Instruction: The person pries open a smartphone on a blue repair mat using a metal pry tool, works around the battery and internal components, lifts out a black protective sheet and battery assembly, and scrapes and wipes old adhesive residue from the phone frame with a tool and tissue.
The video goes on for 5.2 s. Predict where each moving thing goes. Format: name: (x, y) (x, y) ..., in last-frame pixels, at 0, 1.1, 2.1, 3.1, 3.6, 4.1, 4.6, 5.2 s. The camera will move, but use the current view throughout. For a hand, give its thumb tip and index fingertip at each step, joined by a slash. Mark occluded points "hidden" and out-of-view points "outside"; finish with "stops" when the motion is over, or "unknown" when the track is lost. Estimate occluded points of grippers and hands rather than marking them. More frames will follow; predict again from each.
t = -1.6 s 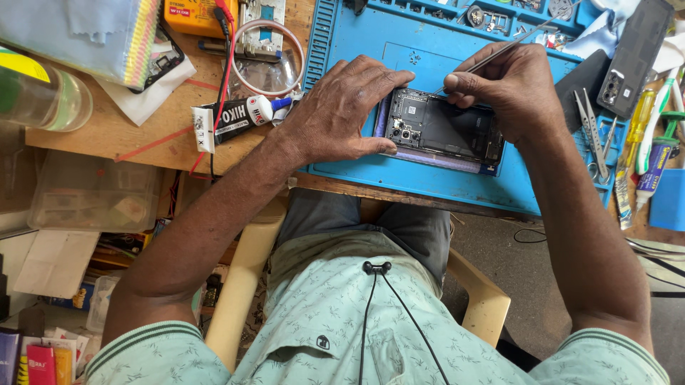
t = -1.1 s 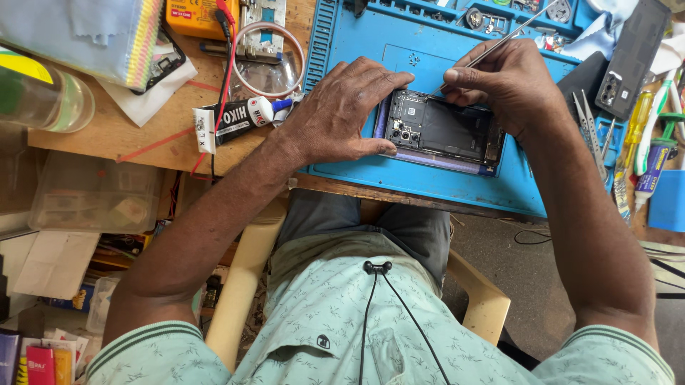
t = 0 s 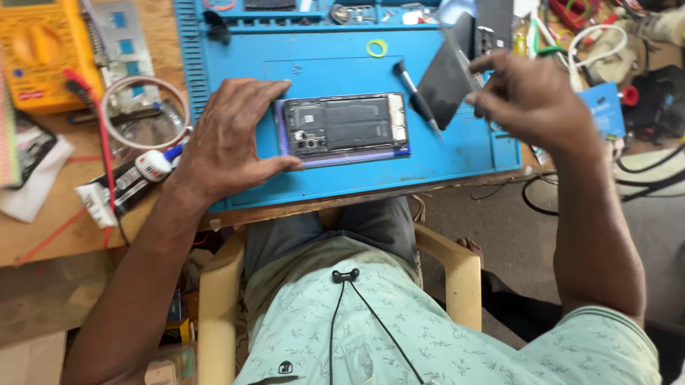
long silver tweezers: (462, 60) (446, 79) stops
black and silver precision screwdriver: (418, 99) (319, 65) (307, 66) (303, 59) (305, 56) (304, 57) stops
left hand: (302, 171)/(285, 83) (311, 165)/(294, 73) (309, 166)/(291, 72) (311, 81)/(303, 1) (314, 86)/(303, 7) (311, 81)/(299, 2) (312, 84)/(305, 13) (320, 105)/(307, 36)
right hand: (467, 97)/(470, 72) (320, 80)/(332, 32) (310, 78)/(299, 24) (301, 75)/(290, 19) (301, 71)/(293, 17) (309, 69)/(291, 12) (309, 76)/(296, 15) (302, 82)/(304, 20)

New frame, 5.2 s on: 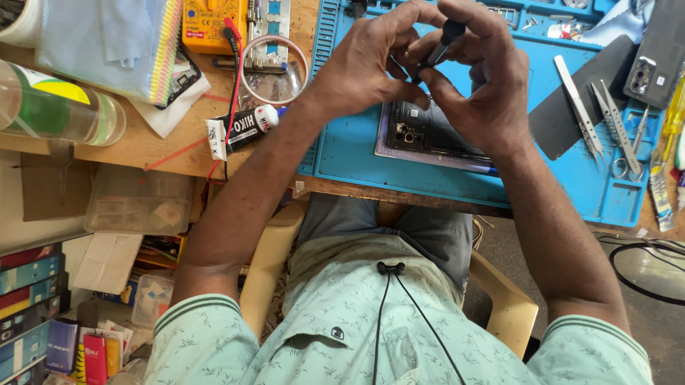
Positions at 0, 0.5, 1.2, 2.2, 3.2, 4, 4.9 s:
long silver tweezers: (579, 106) (579, 106) (579, 106) (579, 106) (579, 106) (573, 95) (474, 58)
black and silver precision screwdriver: (435, 55) (438, 51) (437, 53) (433, 61) (470, 37) (533, 140) (533, 140)
left hand: (428, 101)/(441, 29) (400, 83)/(406, 72) (400, 110)/(400, 88) (398, 108)/(398, 89) (398, 105)/(398, 89) (385, 150)/(392, 84) (398, 160)/(406, 87)
right hand: (419, 74)/(450, 12) (431, 72)/(466, 5) (426, 75)/(455, 12) (422, 82)/(443, 23) (443, 57)/outside (580, 128)/(587, 101) (455, 69)/(478, 53)

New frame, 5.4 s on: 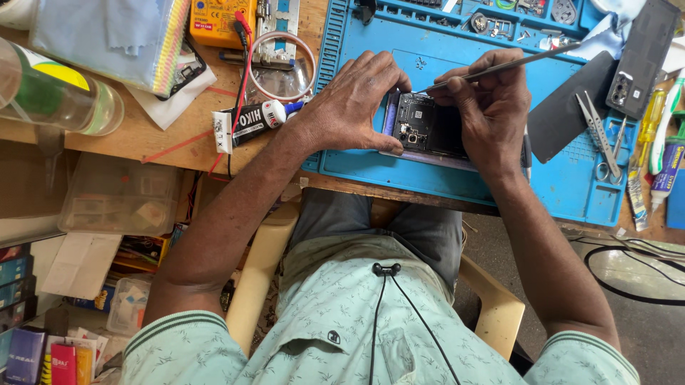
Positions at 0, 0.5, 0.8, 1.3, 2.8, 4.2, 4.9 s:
long silver tweezers: (495, 70) (495, 59) (495, 57) (480, 43) (585, 111) (568, 127) (568, 127)
black and silver precision screwdriver: (527, 144) (527, 144) (527, 144) (527, 144) (527, 144) (566, 171) (476, 180)
left hand: (398, 161)/(407, 91) (398, 164)/(407, 91) (398, 163)/(407, 91) (400, 164)/(408, 91) (431, 57)/(430, 47) (389, 162)/(411, 78) (388, 162)/(406, 79)
right hand: (453, 77)/(476, 71) (458, 70)/(476, 62) (458, 66)/(477, 62) (452, 54)/(466, 42) (559, 133)/(579, 107) (545, 179)/(565, 158) (447, 173)/(459, 166)

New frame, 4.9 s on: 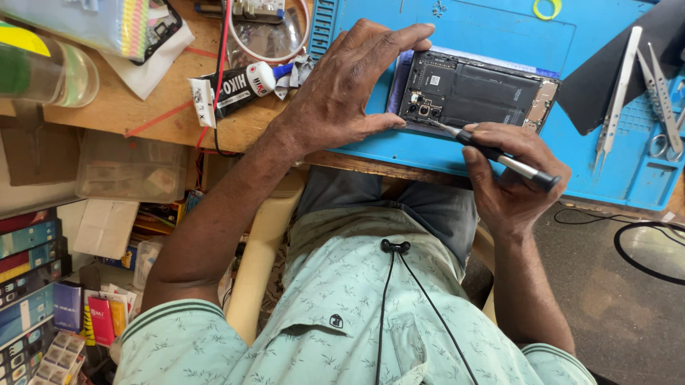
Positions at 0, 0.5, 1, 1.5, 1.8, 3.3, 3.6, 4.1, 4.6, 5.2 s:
long silver tweezers: (619, 98) (619, 98) (619, 98) (619, 98) (619, 98) (619, 98) (635, 96) outside (660, 123) (553, 106)
black and silver precision screwdriver: (498, 156) (470, 155) (478, 149) (497, 140) (611, 127) (668, 141) stops
opened smartphone: (477, 96) (477, 96) (477, 96) (477, 96) (477, 96) (471, 100) (468, 98) (469, 98) (457, 103) (448, 104)
black protective sheet flap: (489, 97) (489, 97) (489, 97) (489, 97) (489, 97) (414, 83) (415, 84) (415, 85) (407, 81) (404, 78)
left hand: (397, 132)/(420, 31) (400, 131)/(428, 27) (400, 132)/(427, 27) (399, 133)/(426, 24) (398, 129)/(422, 23) (415, 82)/(425, 53) (405, 77)/(426, 49) (397, 132)/(417, 59) (391, 123)/(421, 49) (386, 124)/(421, 47)
right hand: (464, 146)/(479, 137) (440, 148)/(455, 133) (445, 140)/(460, 126) (470, 132)/(483, 120) (584, 126)/(616, 97) (599, 120)/(619, 102) (601, 130)/(620, 102) (644, 125)/(679, 78) (529, 106)/(543, 89) (472, 92)/(474, 72)

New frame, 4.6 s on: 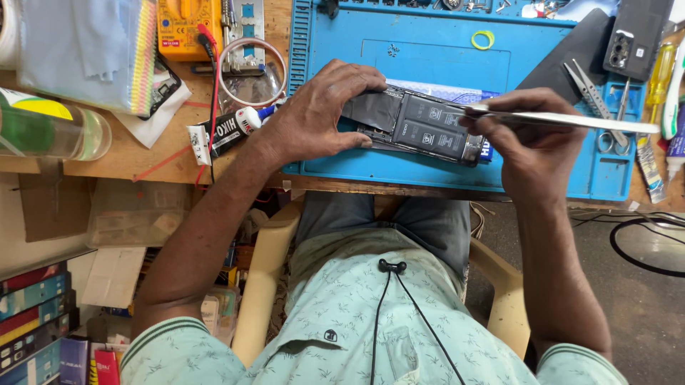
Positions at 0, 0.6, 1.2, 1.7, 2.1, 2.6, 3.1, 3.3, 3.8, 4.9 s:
long silver tweezers: (557, 119) (486, 116) (475, 140) (495, 116) (506, 105) (492, 112) (506, 58) (502, 61) (489, 94) (477, 54)
left hand: (369, 148)/(384, 83) (365, 149)/(385, 82) (364, 148)/(385, 80) (365, 149)/(385, 81) (377, 154)/(399, 80) stops
right hand: (483, 120)/(492, 105) (435, 114)/(433, 97) (430, 129)/(421, 111) (442, 111)/(436, 92) (444, 99)/(445, 84) (435, 102)/(436, 92) (443, 77)/(443, 78) (443, 78)/(442, 75) (433, 92)/(434, 82) (442, 73)/(439, 73)

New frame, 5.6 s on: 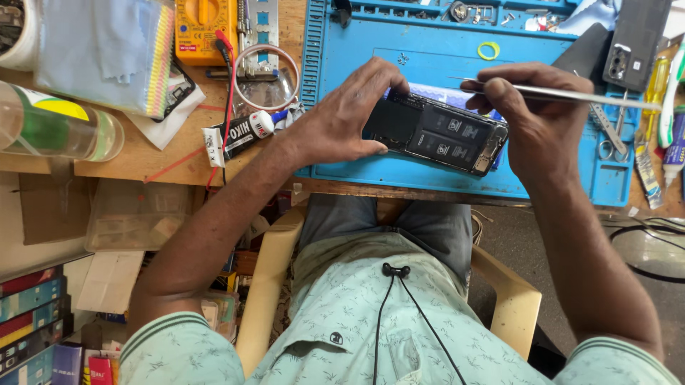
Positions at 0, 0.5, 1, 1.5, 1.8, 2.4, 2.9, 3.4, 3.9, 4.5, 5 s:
long silver tweezers: (554, 94) (488, 172) (482, 171) (473, 174) (472, 172) (473, 184) (478, 185) (485, 185) (498, 161) (490, 177) (489, 181)
left hand: (387, 150)/(405, 89) (377, 158)/(402, 83) (389, 139)/(396, 91) (394, 103)/(382, 97) (390, 112)/(389, 109) (378, 168)/(396, 120) stops
right hand: (487, 82)/(480, 81) (437, 162)/(439, 145) (425, 160)/(427, 147) (414, 164)/(417, 148) (416, 160)/(415, 150) (420, 170)/(419, 163) (425, 170)/(426, 164) (432, 167)/(433, 166) (435, 158)/(436, 150) (432, 164)/(432, 161) (433, 166)/(434, 162)

